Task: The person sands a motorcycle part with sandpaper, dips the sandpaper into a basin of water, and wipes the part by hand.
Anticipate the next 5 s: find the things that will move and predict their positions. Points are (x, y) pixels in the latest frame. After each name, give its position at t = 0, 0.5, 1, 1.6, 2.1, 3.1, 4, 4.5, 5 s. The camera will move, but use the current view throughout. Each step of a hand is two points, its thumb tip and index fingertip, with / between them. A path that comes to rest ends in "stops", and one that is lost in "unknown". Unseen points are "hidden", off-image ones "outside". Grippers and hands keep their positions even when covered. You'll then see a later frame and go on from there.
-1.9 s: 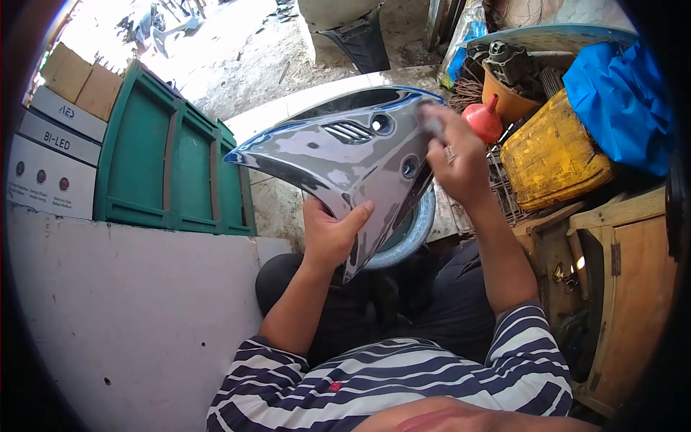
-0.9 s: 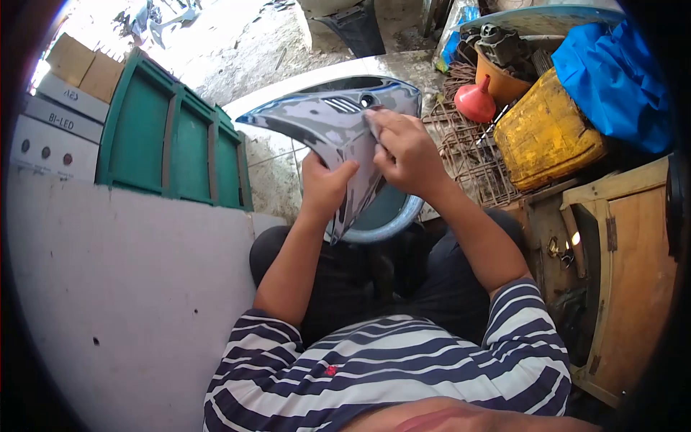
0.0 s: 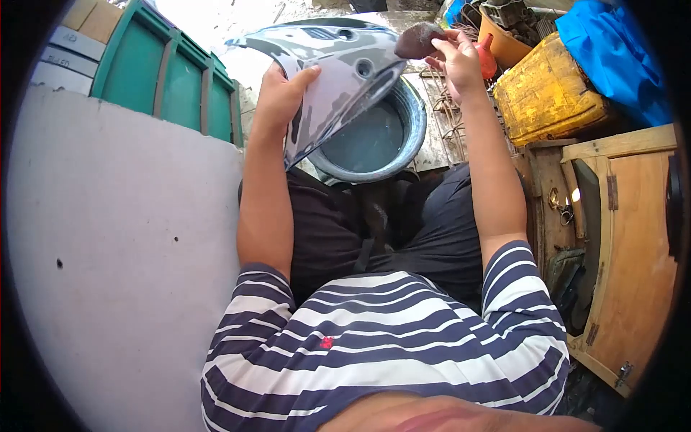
grey and blue motorcycle fairing panel: (333, 70) (366, 84) (363, 80) (351, 75) (332, 70) (339, 88) (345, 87) stops
small brown piece of sandpaper: (417, 41) (381, 56) (369, 51) (363, 65) (333, 56) (331, 86) (341, 85) (333, 105) (311, 79)
left hand: (317, 68)/(310, 61) (369, 73)/(353, 65) (378, 83)/(356, 56) (349, 66)/(340, 60) (319, 52)/(315, 54) (320, 79)/(321, 86) (331, 83)/(307, 81) (320, 103)/(316, 90) (309, 75)/(304, 56)
right hand: (433, 37)/(437, 32) (394, 56)/(397, 52) (393, 48)/(392, 48) (372, 65)/(378, 63) (405, 42)/(405, 47) (409, 40)/(405, 45) (402, 49)/(401, 52) (407, 57)/(407, 60) (379, 131)/(382, 126)

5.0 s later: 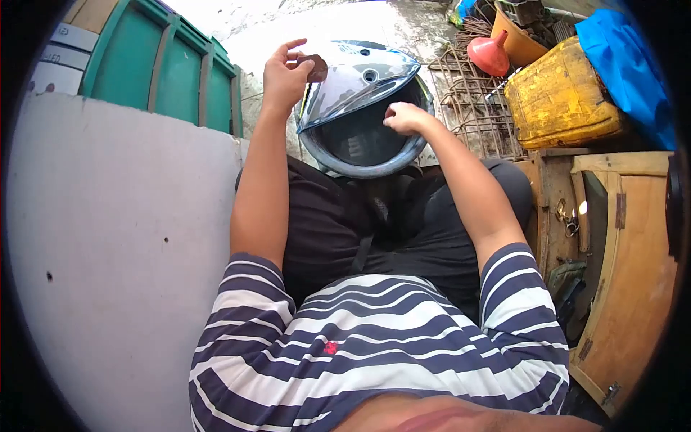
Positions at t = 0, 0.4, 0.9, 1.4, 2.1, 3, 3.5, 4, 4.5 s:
small brown piece of sandpaper: (313, 68) (299, 68) (301, 75) (314, 99) (307, 87) (305, 83) (303, 81) (304, 91) (335, 90)
left hand: (311, 63)/(307, 43) (297, 65)/(290, 51) (298, 67)/(294, 55) (312, 93)/(322, 74) (307, 84)/(310, 54) (302, 78)/(304, 47) (304, 78)/(305, 48) (303, 85)/(302, 56) (330, 86)/(330, 62)
right hand: (384, 124)/(387, 119) (378, 107)/(376, 99) (371, 126)/(367, 136) (383, 58)/(372, 67) (371, 64)/(390, 47) (354, 149)/(352, 140) (362, 147)/(364, 155) (355, 63)/(343, 70) (374, 86)/(377, 88)

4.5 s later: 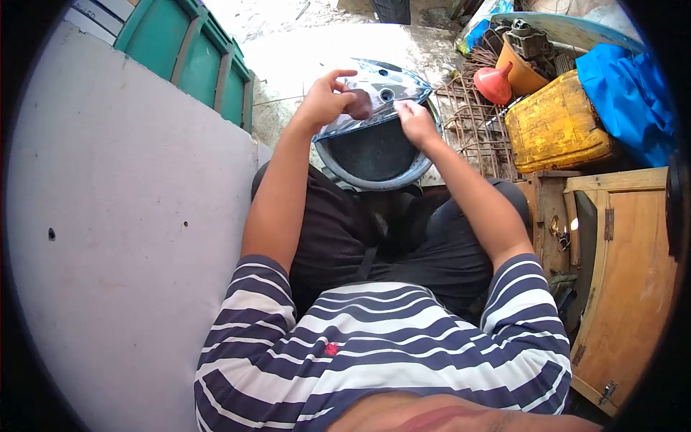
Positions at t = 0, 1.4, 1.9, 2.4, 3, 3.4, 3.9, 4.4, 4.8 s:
small brown piece of sandpaper: (358, 104) (377, 96) (410, 65) (399, 80) (414, 75) (409, 85) (411, 82) (404, 92) (412, 79)
left hand: (355, 99)/(356, 77) (371, 80)/(372, 72) (349, 84)/(341, 70) (364, 111)/(357, 79) (366, 108)/(353, 76) (366, 123)/(356, 82) (364, 116)/(365, 77) (359, 107)/(368, 78) (362, 110)/(354, 76)
right hand: (393, 105)/(393, 107) (386, 97)/(379, 90) (416, 75)/(414, 66) (402, 89)/(396, 83) (416, 80)/(413, 77) (414, 92)/(408, 89) (417, 86)/(414, 83) (411, 100)/(411, 96) (412, 86)/(409, 80)

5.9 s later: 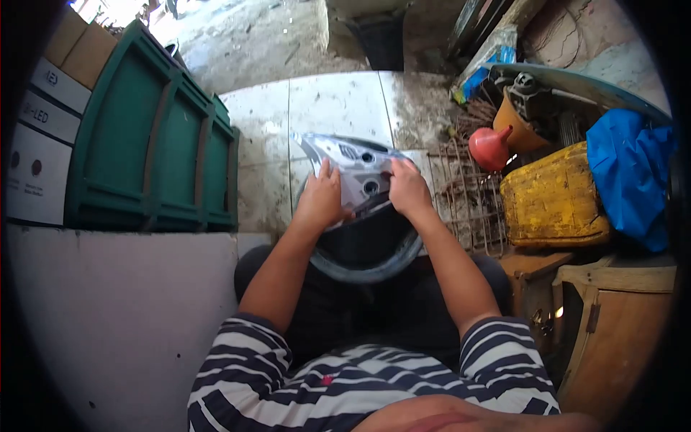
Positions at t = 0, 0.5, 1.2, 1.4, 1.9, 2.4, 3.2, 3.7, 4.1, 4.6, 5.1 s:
small brown piece of sandpaper: (389, 166) (383, 170) (393, 168) (382, 171) (399, 167) (378, 170) (374, 165) (392, 162) (385, 166) (379, 168) (398, 159)
left hand: (348, 221)/(334, 170) (358, 232)/(338, 177) (354, 213)/(336, 170) (352, 213)/(336, 169) (327, 184)/(334, 157) (345, 187)/(336, 153) (328, 198)/(336, 156) stops
right hand: (396, 177)/(392, 163) (388, 180)/(385, 168) (395, 179)/(392, 166) (386, 181)/(383, 176) (404, 175)/(401, 172) (377, 189)/(374, 177) (384, 177)/(378, 164) (397, 173)/(393, 168) (389, 174)/(387, 167) (379, 179)/(378, 174) (398, 169)/(400, 165)

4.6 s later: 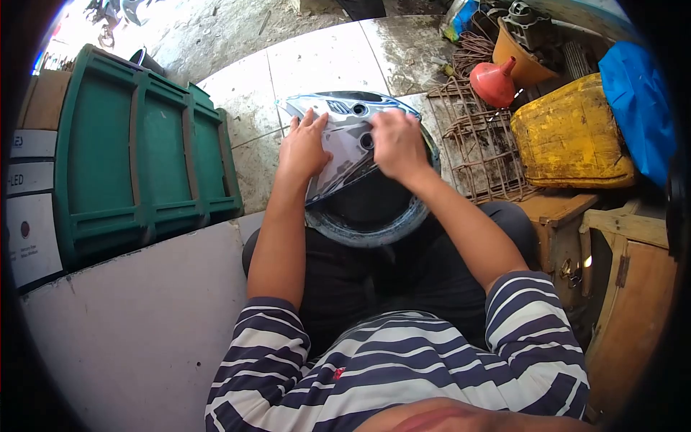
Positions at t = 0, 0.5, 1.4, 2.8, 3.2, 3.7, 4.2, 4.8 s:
small brown piece of sandpaper: (375, 119) (395, 105) (363, 126) (365, 125) (365, 126) (388, 109) (396, 108) (372, 124)
right hand: (376, 131)/(375, 125) (396, 116)/(397, 112) (369, 131)/(368, 124) (371, 130)/(370, 122) (372, 132)/(369, 122) (397, 119)/(395, 111) (402, 119)/(402, 112) (377, 134)/(374, 124)

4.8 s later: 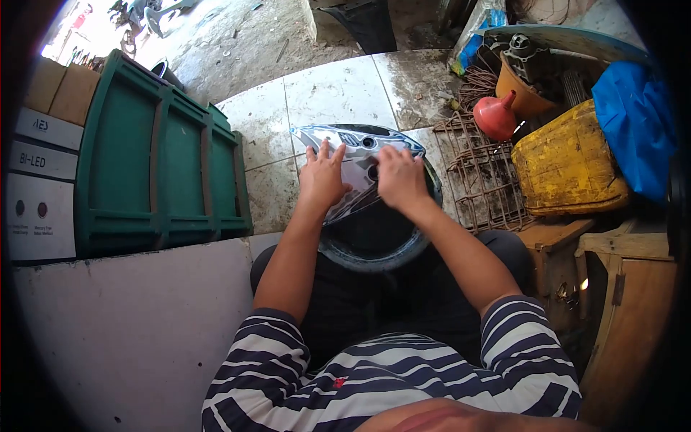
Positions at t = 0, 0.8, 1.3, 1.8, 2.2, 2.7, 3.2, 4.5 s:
grey and blue motorcycle fairing panel: (355, 166) (355, 166) (357, 166) (356, 165) (356, 164) (356, 171) (369, 194) (365, 191)
small brown piece of sandpaper: (379, 157) (381, 154) (408, 143) (393, 150) (397, 148) (386, 162) (399, 181) (388, 173)
right hand: (383, 166)/(381, 157) (387, 166)/(386, 161) (408, 156)/(410, 148) (398, 161)/(398, 152) (403, 161)/(403, 153) (395, 173)/(394, 164) (403, 188)/(406, 177) (395, 186)/(390, 180)

